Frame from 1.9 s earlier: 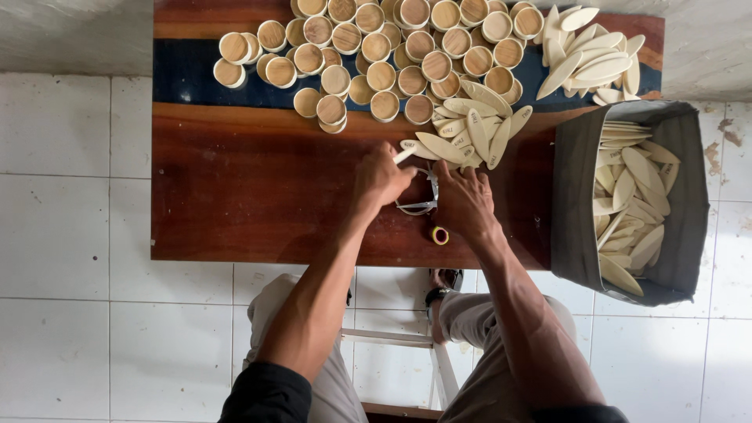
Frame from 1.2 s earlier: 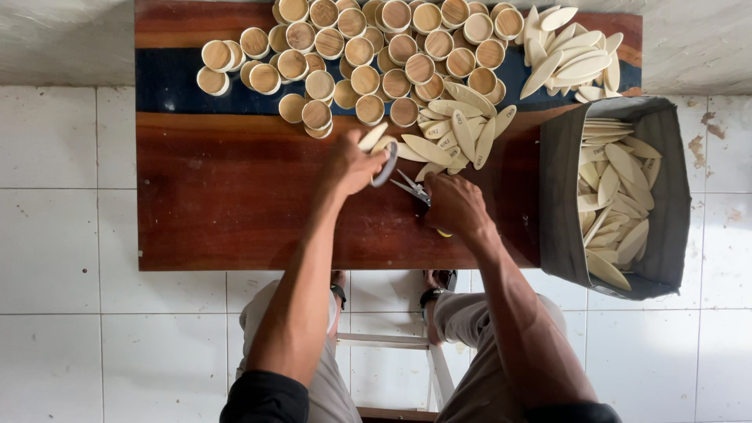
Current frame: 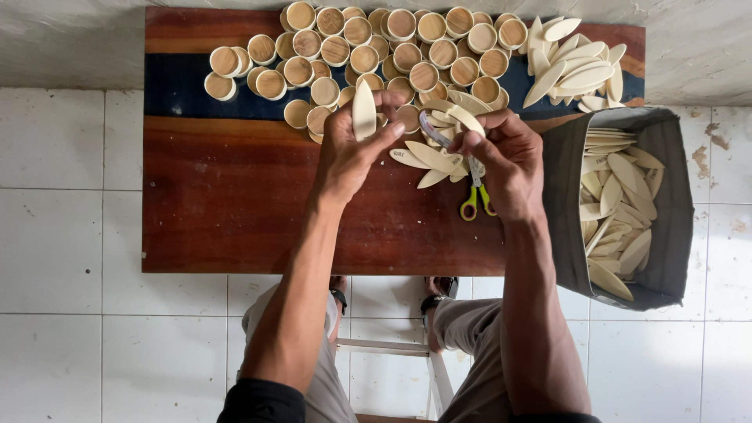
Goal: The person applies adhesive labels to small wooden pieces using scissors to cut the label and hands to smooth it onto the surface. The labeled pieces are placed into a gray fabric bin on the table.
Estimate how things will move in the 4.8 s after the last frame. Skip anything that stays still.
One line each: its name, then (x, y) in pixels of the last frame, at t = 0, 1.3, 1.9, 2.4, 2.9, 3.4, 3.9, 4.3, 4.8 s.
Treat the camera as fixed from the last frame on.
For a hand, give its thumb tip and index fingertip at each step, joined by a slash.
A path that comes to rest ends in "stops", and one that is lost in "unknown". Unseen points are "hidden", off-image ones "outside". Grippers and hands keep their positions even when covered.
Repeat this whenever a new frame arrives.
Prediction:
yellow-handled scissors: (476, 186) (476, 186) (476, 186) (476, 186) (476, 186) (473, 181) (490, 171) (457, 160) (442, 160)
roll of tape: (452, 127) (444, 132) (438, 140) (432, 149) (416, 154) (394, 164) (389, 163) (384, 171) (388, 176)
leaf-shaped wooden piece: (364, 113) (401, 129) (407, 130) (407, 139) (402, 136) (378, 122) (368, 116) (368, 115) (379, 120)
left hand: (407, 129)/(403, 102) (420, 128)/(421, 132) (456, 141)/(447, 115) (443, 141)/(442, 131) (428, 145)/(425, 151) (417, 123)/(419, 126) (411, 122)/(413, 129) (419, 126)/(419, 139) (423, 134)/(421, 153)
right hand: (469, 135)/(466, 131) (434, 146)/(427, 135) (447, 119)/(437, 113) (430, 138)/(436, 138) (462, 123)/(457, 131) (463, 208)/(488, 189) (480, 207)/(494, 182) (433, 215)/(444, 161) (416, 201)/(447, 163)

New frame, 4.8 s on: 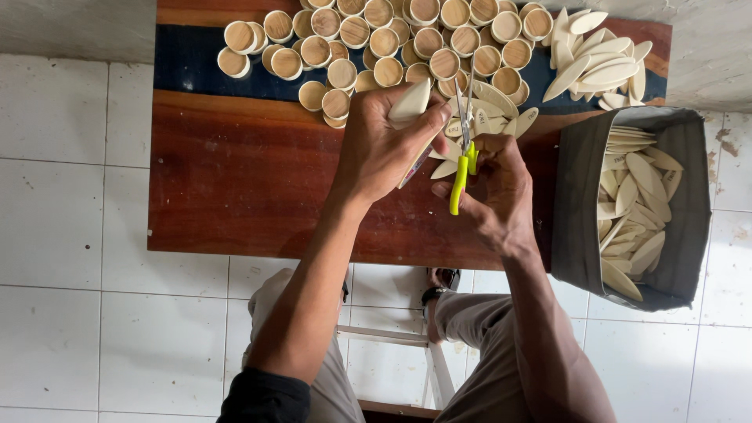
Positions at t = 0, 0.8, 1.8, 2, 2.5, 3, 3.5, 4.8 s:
yellow-handled scissors: (465, 149) (463, 148) (460, 148) (461, 151) (521, 153) (530, 155) (516, 168) (509, 179)
roll of tape: (417, 161) (424, 166) hidden hidden (420, 157) (454, 121) (455, 124) (458, 130)
leaf-shaped wooden piece: (410, 102) (420, 109) (417, 112) (420, 114) (405, 106) (400, 100) (399, 98) (391, 100)
left hand: (455, 119)/(452, 139) (465, 126)/(460, 152) (455, 123)/(447, 152) (456, 125)/(449, 155) (451, 116)/(458, 129) (448, 125)/(456, 80) (450, 114)/(459, 79) (444, 120)/(462, 69)
right hand: (435, 190)/(469, 153) (435, 185)/(469, 153) (435, 188)/(460, 157) (436, 197)/(461, 158) (507, 176)/(527, 173) (508, 170)/(540, 171) (496, 186)/(529, 189) (497, 185)/(516, 195)

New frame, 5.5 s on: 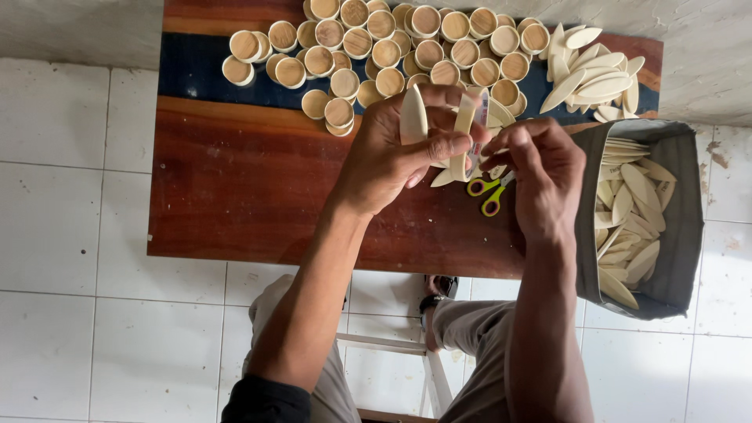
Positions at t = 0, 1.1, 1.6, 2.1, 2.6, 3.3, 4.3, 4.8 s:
roll of tape: (469, 135) (527, 117) (514, 146) (523, 147) (501, 144) (511, 148) (503, 165) (507, 171)
leaf-shaped wooden piece: (412, 116) (447, 99) (447, 107) (472, 104) (482, 107) (519, 104) (512, 118) hidden
left hand: (465, 144)/(475, 106) (465, 115)/(467, 106) (465, 106)/(474, 114) (472, 110)/(483, 83) (482, 113)/(477, 102) (495, 127)/(511, 102) (495, 132)/(513, 107) (490, 140)/(510, 119)
right hand: (516, 130)/(504, 147) (573, 117)/(565, 114) (548, 120)/(530, 127) (537, 120)/(517, 116) (509, 132)/(512, 116) (516, 132)/(522, 141) (520, 132)/(518, 143) (513, 139)/(508, 149)

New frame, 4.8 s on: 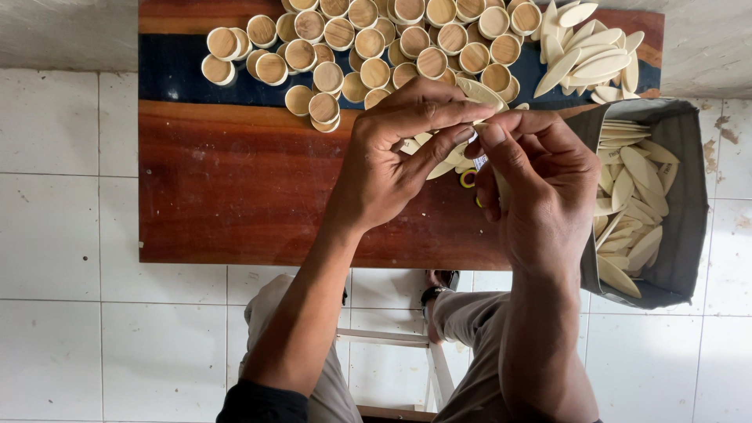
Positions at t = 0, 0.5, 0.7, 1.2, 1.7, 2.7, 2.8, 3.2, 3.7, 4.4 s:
roll of tape: (486, 162) (489, 164) (489, 163) (485, 165) (473, 172) stops
left hand: (466, 130)/(486, 106) (469, 135)/(486, 113) (468, 136)/(489, 117) (470, 135)/(489, 116) (465, 136)/(484, 117) (469, 138)/(487, 121) (468, 140)/(487, 121) (467, 139)/(488, 122) (468, 142)/(490, 123) (471, 145)/(491, 122)

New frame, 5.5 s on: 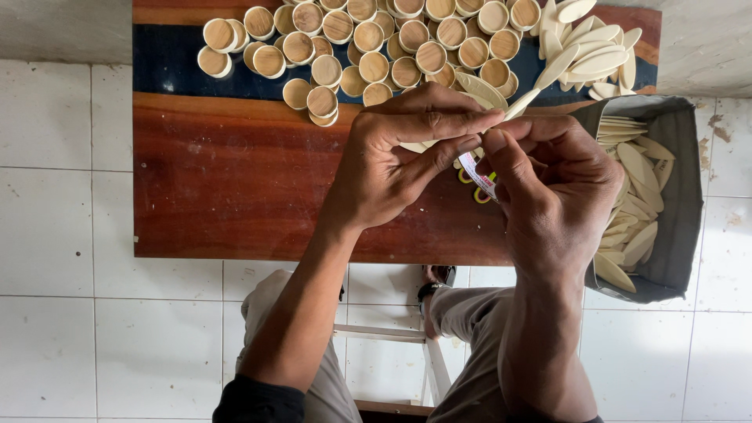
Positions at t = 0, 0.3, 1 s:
left hand: (472, 139)/(496, 113) (475, 142)/(498, 114) (484, 149)/(500, 118)

